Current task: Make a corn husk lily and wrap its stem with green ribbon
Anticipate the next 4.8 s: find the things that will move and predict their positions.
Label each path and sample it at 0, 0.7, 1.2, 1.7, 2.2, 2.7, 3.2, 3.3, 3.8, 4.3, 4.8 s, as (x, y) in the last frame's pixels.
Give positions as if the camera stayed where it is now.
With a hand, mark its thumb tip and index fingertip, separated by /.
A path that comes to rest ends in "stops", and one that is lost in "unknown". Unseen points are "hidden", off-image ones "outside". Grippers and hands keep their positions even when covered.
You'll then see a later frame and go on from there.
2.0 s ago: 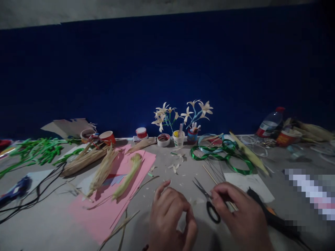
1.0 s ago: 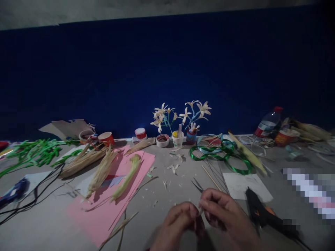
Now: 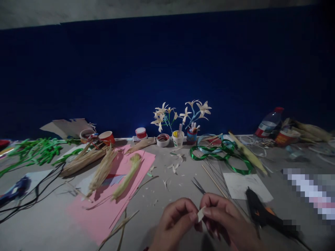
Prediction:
small pale corn husk petal: (201, 214) (200, 221) (201, 221) (205, 219) (204, 217) (202, 216) (201, 225) (201, 224) (200, 226) (203, 229) (199, 227)
left hand: (196, 213)/(195, 224) (195, 218)/(195, 222) (194, 222)/(194, 224) (193, 221)/(192, 226) (192, 222)/(193, 226) (197, 218)/(193, 225) (196, 227)/(192, 229) (195, 226)/(192, 230) (192, 227)/(190, 231) (197, 232)/(193, 233) (193, 231)/(191, 233)
right hand: (201, 208)/(206, 216) (199, 216)/(205, 221) (201, 212)/(206, 221) (204, 213)/(208, 222) (205, 211)/(208, 222) (203, 216)/(204, 220) (202, 226)/(206, 226) (208, 225)/(208, 225) (206, 216)/(208, 223) (203, 222)/(206, 224) (204, 212)/(207, 218)

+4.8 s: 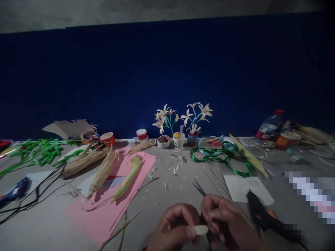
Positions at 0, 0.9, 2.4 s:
small pale corn husk petal: (200, 230) (199, 225) (198, 219)
left hand: (194, 233)/(193, 236) (194, 221)/(194, 226) (193, 219)/(192, 223)
right hand: (206, 215)/(208, 221) (200, 220)/(206, 226) (204, 216)/(207, 223)

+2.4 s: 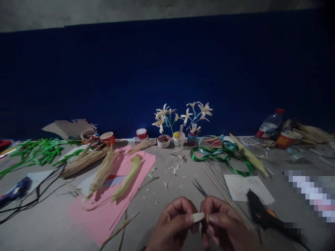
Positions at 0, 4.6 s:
left hand: (193, 218)/(192, 222) (129, 197)/(133, 186)
right hand: (204, 215)/(207, 222) (165, 205)/(157, 200)

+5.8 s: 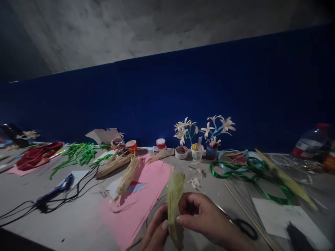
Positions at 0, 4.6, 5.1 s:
yellow-green corn husk: (175, 206) (155, 198) (155, 198)
narrow corn husk strip: hidden (169, 244) (181, 233)

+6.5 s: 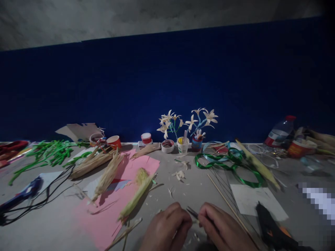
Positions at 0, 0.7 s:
right hand: (202, 215)/(202, 228) (203, 224)/(198, 205)

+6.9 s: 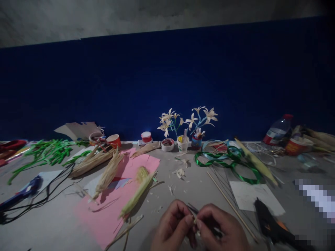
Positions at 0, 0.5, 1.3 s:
left hand: (192, 215)/(191, 222) (194, 226)/(192, 220) (199, 222)/(197, 226)

